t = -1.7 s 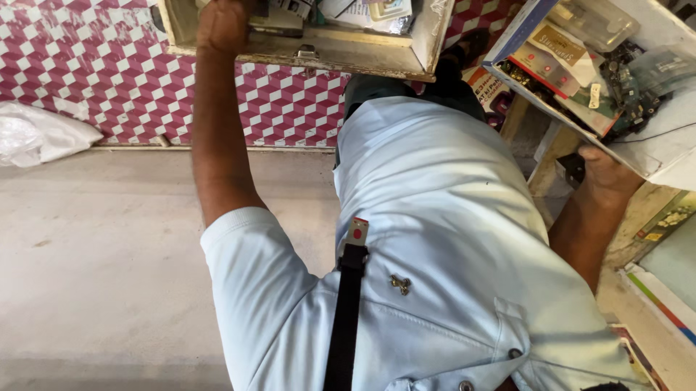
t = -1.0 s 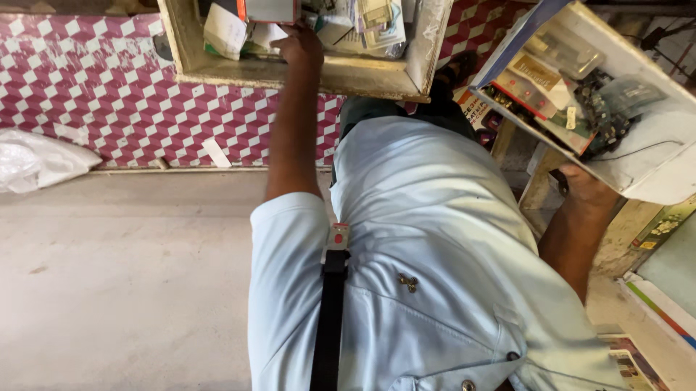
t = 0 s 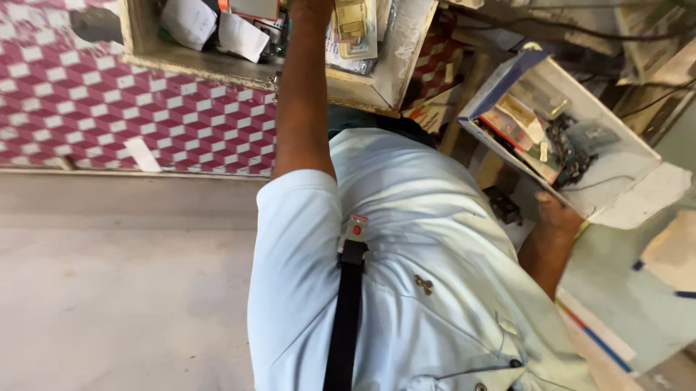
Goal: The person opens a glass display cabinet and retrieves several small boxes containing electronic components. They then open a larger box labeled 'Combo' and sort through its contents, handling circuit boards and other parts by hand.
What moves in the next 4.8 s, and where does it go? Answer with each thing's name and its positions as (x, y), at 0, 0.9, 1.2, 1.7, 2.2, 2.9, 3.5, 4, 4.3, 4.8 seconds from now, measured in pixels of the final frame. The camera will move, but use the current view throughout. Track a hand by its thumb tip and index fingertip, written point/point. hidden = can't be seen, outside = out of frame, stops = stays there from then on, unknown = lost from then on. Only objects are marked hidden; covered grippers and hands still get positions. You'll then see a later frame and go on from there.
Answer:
white and blue cardboard box of circuit boards: (565, 139) (593, 116) (582, 118) (587, 125) (584, 130) (562, 134) (579, 139) (581, 149) (578, 156) (560, 162)
small clear plastic case: (352, 22) (352, 22) (365, 36) (336, 5) outside stops
clear plastic packet with printed sheet: (353, 56) (353, 56) (353, 56) (353, 56) (394, 8) outside (402, 20) hidden hidden hidden
right hand: (540, 196)/(597, 158) (569, 184)/(629, 137) (565, 185)/(625, 141) (565, 188)/(627, 151) (556, 190)/(607, 152) (538, 189)/(584, 150) (554, 186)/(590, 147) (550, 197)/(598, 155) (540, 198)/(592, 165) (529, 207)/(578, 176)

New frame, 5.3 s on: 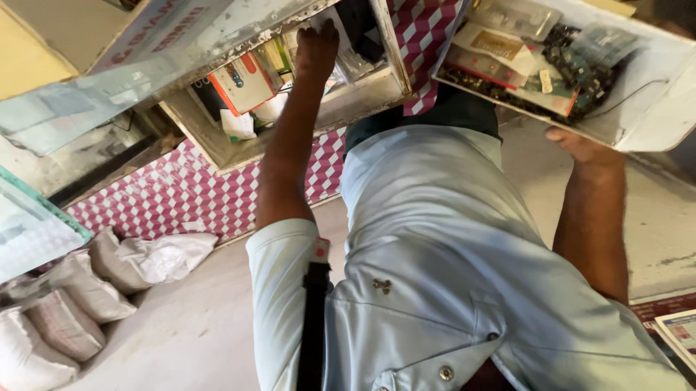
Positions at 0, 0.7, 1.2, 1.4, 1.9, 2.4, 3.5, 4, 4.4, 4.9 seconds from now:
white and blue cardboard box of circuit boards: (560, 67) (554, 70) (556, 53) (548, 45) (553, 39) (551, 35) (552, 31) (546, 24) (540, 25) (540, 19)
small clear plastic case: (290, 67) (290, 67) (297, 79) (300, 84) (297, 89) (299, 88) (302, 84) (318, 74) (332, 66) (345, 71)
left hand: (329, 43)/(328, 37) (337, 39)/(346, 10) (336, 90)/(303, 59) (325, 94)/(280, 80) (301, 101)/(270, 87) (308, 114)/(285, 105) (314, 101)/(299, 103) (324, 82)/(315, 75) (340, 71)/(335, 63) (319, 92)/(314, 91)
right hand: (538, 134)/(594, 74) (540, 144)/(591, 68) (553, 130)/(600, 47) (552, 125)/(591, 39) (551, 122)/(598, 34) (554, 117)/(601, 34) (551, 113)/(591, 31) (552, 106)/(590, 36) (553, 101)/(583, 35) (553, 101)/(578, 34)

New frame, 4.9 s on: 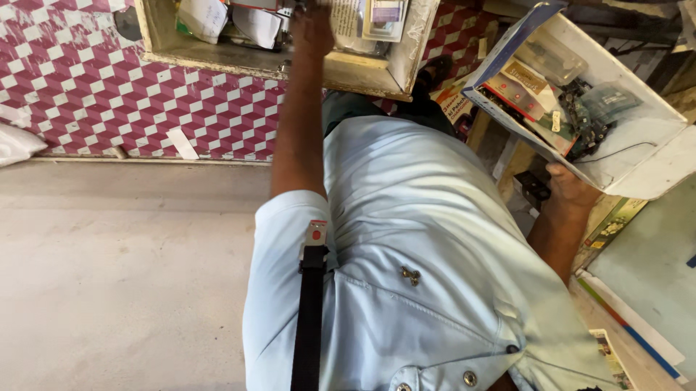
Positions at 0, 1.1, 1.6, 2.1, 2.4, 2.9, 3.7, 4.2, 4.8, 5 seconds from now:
white and blue cardboard box of circuit boards: (579, 100) (569, 101) (572, 98) (568, 97) (565, 98) (560, 100) (567, 102) (562, 110) (556, 111) (555, 113)
crumpled pink paper: hidden (297, 47) (247, 35) hidden hidden hidden hidden hidden hidden hidden
left hand: (326, 21)/(320, 16) (289, 47)/(284, 48) (226, 36)/(237, 29) unknown
right hand: (549, 167)/(589, 128) (545, 165)/(584, 127) (549, 162)/(587, 124) (548, 160)/(586, 123) (545, 160)/(580, 121) (541, 162)/(583, 119) (539, 164)/(573, 126) (543, 169)/(575, 123) (535, 167)/(576, 124) (534, 169)/(572, 127)

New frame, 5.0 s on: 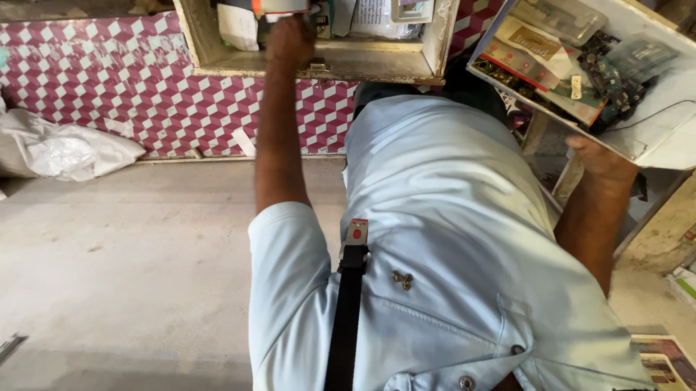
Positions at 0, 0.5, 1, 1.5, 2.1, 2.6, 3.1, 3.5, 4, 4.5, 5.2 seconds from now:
white and blue cardboard box of circuit boards: (589, 71) (592, 61) (622, 63) (594, 67) (519, 74) (576, 28) (584, 18) (588, 8) outside outside outside
orange and white Combo box: (281, 7) (281, 7) (281, 7) (281, 7) (281, 7) (281, 7) outside (275, 11) (269, 17) (266, 8) outside
small clear plastic case: (412, 11) (412, 11) outside outside outside stops
left hand: (308, 36)/(298, 31) (354, 18)/(339, 16) outside outside (386, 34)/(382, 12) (342, 69)/(343, 63) (303, 2)/outside (287, 12)/(254, 1) (278, 12)/(248, 12) unknown
right hand: (568, 141)/(615, 84) (567, 138)/(629, 90) (588, 138)/(639, 95) (564, 141)/(618, 95) (546, 122)/(591, 73) (555, 106)/(630, 34) (564, 104)/(643, 28) (576, 92)/outside (586, 85)/outside (587, 74)/outside (572, 72)/outside

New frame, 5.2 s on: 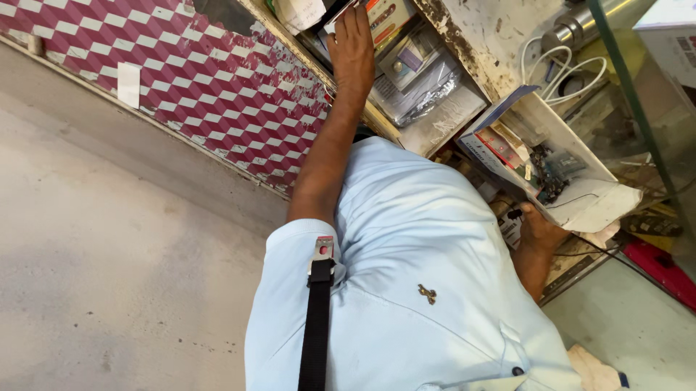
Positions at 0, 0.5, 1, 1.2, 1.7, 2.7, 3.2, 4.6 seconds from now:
white and blue cardboard box of circuit boards: (541, 163) (546, 157) (544, 160) (541, 159) (537, 160) (555, 160) (558, 159) (558, 155)
orange and white Combo box: (378, 20) (377, 16) (374, 20) (377, 23) (370, 23) (375, 22) (375, 25) (369, 40)
left hand: (357, 44)/(355, 4) (360, 48)/(350, 15) (361, 40)/(347, 2) (364, 42)/(348, 0) (359, 43)/(343, 1) (369, 53)/(356, 13) (358, 53)/(354, 12) (373, 61)/(344, 15)
right hand: (524, 206)/(575, 181) (525, 202)/(582, 178) (524, 203)/(577, 177) (523, 202)/(575, 176) (518, 203)/(567, 183) (534, 205)/(592, 185) (537, 205)/(591, 182) (539, 201)/(596, 185)

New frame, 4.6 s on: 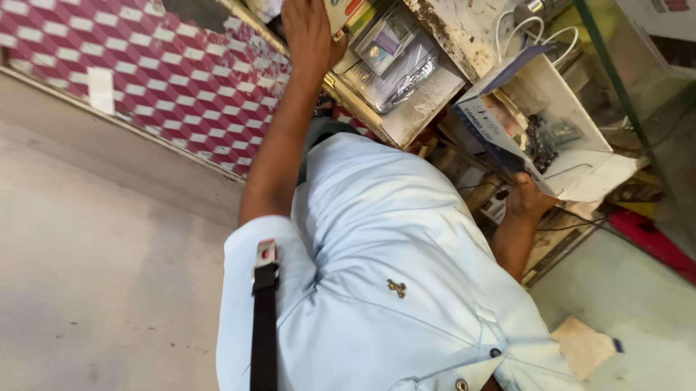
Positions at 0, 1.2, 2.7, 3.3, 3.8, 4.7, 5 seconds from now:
white and blue cardboard box of circuit boards: (538, 128) (536, 157) (497, 177) (517, 157) (528, 163) (527, 125) (525, 121)
worn wooden drawer: (353, 54) (369, 37) (356, 24) outside (385, 16) stops
orange and white Combo box: (341, 13) outside hidden hidden hidden hidden hidden
left hand: (348, 36)/outside (369, 65)/(346, 27) (365, 30)/(361, 2) outside/(340, 11) outside/(358, 4) (400, 23)/(389, 34) (382, 11)/(382, 28)
right hand: (521, 176)/(575, 157) (514, 194)/(566, 177) (482, 193)/(518, 185) (495, 189)/(541, 183) (513, 190)/(562, 179) (505, 163)/(572, 148) (501, 161)/(573, 141)

